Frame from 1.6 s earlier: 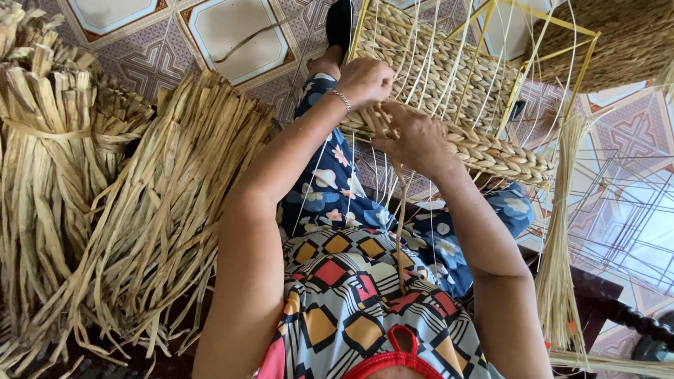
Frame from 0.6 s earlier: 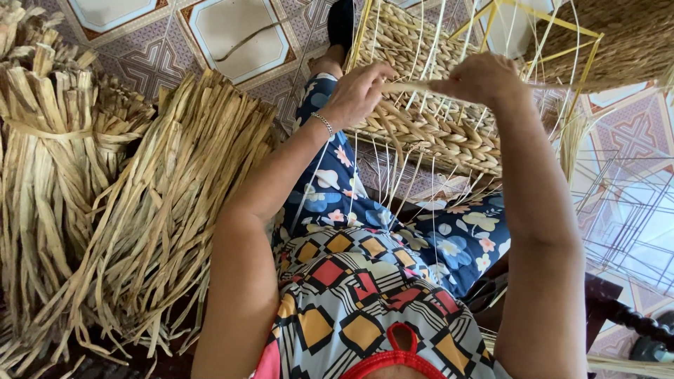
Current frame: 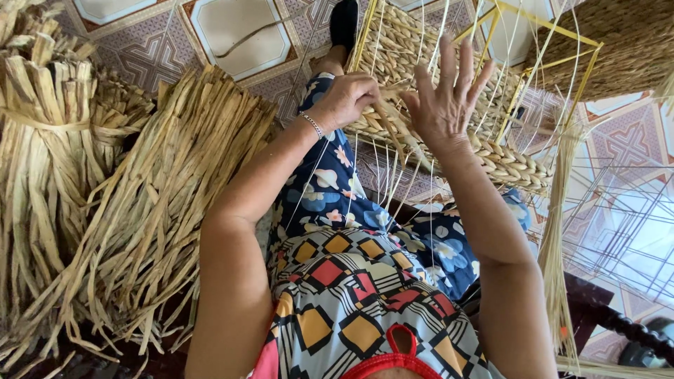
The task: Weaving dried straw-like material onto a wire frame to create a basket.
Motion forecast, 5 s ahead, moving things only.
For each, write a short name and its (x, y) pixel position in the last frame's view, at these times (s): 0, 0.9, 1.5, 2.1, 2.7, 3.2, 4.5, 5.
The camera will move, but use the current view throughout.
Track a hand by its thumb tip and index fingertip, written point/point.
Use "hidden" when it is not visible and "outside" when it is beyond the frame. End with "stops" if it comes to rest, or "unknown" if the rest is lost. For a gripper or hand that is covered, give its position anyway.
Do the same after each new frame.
partly woven wire-frame basket: (458, 95) (455, 92) (450, 95) (454, 87) (452, 86) (452, 89) (431, 90) (430, 90)
dried straw strand: (398, 93) (421, 118) (431, 136) (398, 108) (425, 180) (443, 170) (437, 150) (436, 160)
left hand: (377, 99)/(377, 97) (374, 83)/(382, 53) (369, 73)/(372, 41) (388, 81)/(379, 92) (401, 124)/(387, 111) (392, 85)/(387, 90) (347, 81)/(351, 60) (245, 133)/(241, 136)
right hand: (399, 88)/(422, 70) (427, 129)/(428, 118) (582, 77)/(564, 86) (394, 125)/(410, 124) (418, 92)/(427, 101) (548, 69)/(584, 33) (422, 119)/(438, 124) (435, 98)/(449, 100)

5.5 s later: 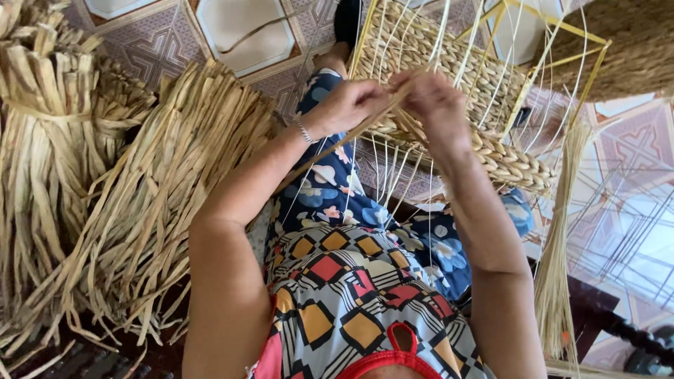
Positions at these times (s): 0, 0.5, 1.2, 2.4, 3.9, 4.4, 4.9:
dried straw strand: (445, 156) (445, 156) (433, 178) hidden hidden hidden hidden
long dried straw strand: (348, 137) (483, 139) (585, 158) (585, 166) (505, 187) (536, 122) (553, 101)
left hand: (383, 106)/(383, 108) (400, 86)/(397, 84) (402, 93)/(400, 88) (408, 87)/(402, 73) (413, 93)/(411, 102) (417, 120)/(429, 109) (427, 112)/(425, 112)
right hand: (407, 89)/(398, 86) (673, 110)/(665, 113) (412, 99)/(425, 105) (431, 87)/(435, 73) (442, 139)/(448, 130) (462, 90)/(458, 100) (462, 92)/(459, 85)

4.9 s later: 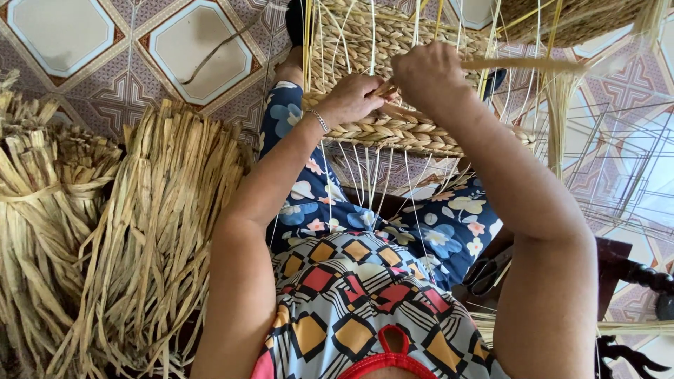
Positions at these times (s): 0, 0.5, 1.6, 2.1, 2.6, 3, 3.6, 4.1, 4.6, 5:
partly woven wire-frame basket: (409, 72) (409, 67) (411, 67) (404, 65) (404, 66) (404, 68) (409, 68) (403, 70) (382, 70) (378, 73)
long dried straw strand: (505, 64) (445, 124) (483, 94) (406, 80) (431, 77) (434, 69) (379, 44) hidden hidden hidden
left hand: (385, 102)/(384, 102) (403, 119)/(381, 115) (379, 80)/(383, 85) (396, 99)/(389, 102) (396, 109)/(398, 91) (400, 90)/(410, 67) (388, 98)/(388, 90) (375, 72)/(376, 55) (212, 142)/(201, 143) (208, 137)/(206, 141)
right hand: (411, 75)/(407, 70) (410, 104)/(406, 112) (418, 96)/(423, 89) (411, 55)/(419, 61) (447, 75)/(472, 84) (451, 50)/(473, 41) (403, 104)/(417, 108) (414, 111)/(432, 121) (408, 102)/(425, 112) (407, 104)/(419, 112)

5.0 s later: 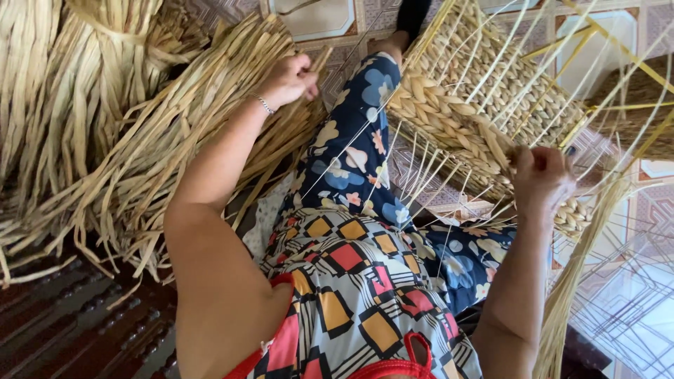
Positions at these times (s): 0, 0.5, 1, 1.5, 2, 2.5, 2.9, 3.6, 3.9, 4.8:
partly woven wire-frame basket: (500, 103) (540, 124) (533, 122) (540, 114) (532, 123) (526, 122) (541, 120) (531, 109) (540, 110) (538, 109)
long flat dried straw strand: (316, 68) (532, 140) (665, 240) (611, 182) (614, 208) (595, 256) (590, 241) (535, 145) (535, 178) (578, 218)
left hand: (311, 82)/(307, 85) (490, 136)/(484, 125) (508, 128)/(509, 117) (494, 139)/(491, 135) (497, 124)/(519, 100) (502, 132)/(496, 135) (508, 135)/(517, 137) (515, 144)/(499, 139) (512, 135)/(510, 131) (529, 101)/(518, 104)
right hand: (515, 146)/(521, 158) (580, 136)/(557, 128) outside (514, 136)/(510, 144) (529, 167)/(537, 179) (661, 242)/outside (529, 174)/(536, 178) (543, 150)/(540, 157) (520, 146)/(523, 154) (625, 249)/(613, 263)

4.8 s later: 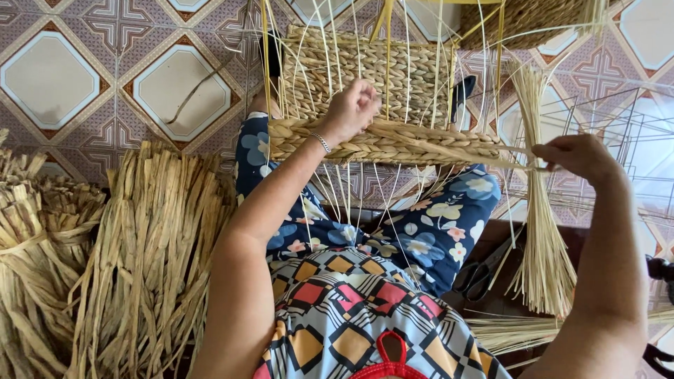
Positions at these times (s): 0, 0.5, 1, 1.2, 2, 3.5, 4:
long flat dried straw strand: (474, 145) (490, 131) (424, 133) (494, 153) (394, 57) (449, 135) (481, 139)
left hand: (368, 88)/(365, 93) (374, 106)/(377, 88) (377, 107)/(374, 114) (375, 108)/(373, 114) (377, 98)/(372, 93) (393, 118)/(376, 127) (381, 115)/(372, 118)
right hand: (530, 144)/(534, 160) (553, 129)/(586, 153) (437, 144)/(461, 105) (420, 133)/(414, 124) (393, 89)/(386, 94) (475, 124)/(467, 132) (540, 138)/(536, 136)

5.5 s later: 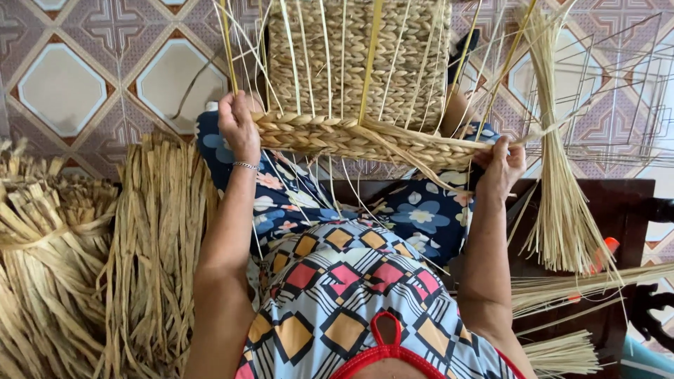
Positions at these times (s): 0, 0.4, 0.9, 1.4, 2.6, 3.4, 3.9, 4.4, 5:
partly woven wire-frame basket: (363, 79) (357, 74) (355, 69) (356, 70) (353, 71) (348, 68) (346, 68) (355, 76) (355, 76)
long flat dried straw strand: (453, 142) (447, 129) (460, 126) (477, 129) (465, 115) (407, 107) (406, 101) (421, 116) (421, 116)
brown dried straw strand: hidden hidden hidden hidden hidden hidden (196, 190) (207, 196) (281, 167)
left hand: (239, 95)/(242, 95) (237, 84)/(234, 87) (383, 84)/(373, 91) (372, 117)/(386, 100) (377, 84)/(378, 71) (193, 181)/(191, 181) (198, 192)/(194, 194) (202, 201)/(199, 202) (323, 132)/(319, 117)
right hand: (506, 137)/(500, 142) (510, 125)/(504, 132) (382, 139)/(397, 130) (396, 90)/(402, 90) (414, 116)/(428, 117) (431, 111)/(445, 115) (438, 104)/(445, 106) (449, 99)/(446, 95) (331, 120)/(331, 99)

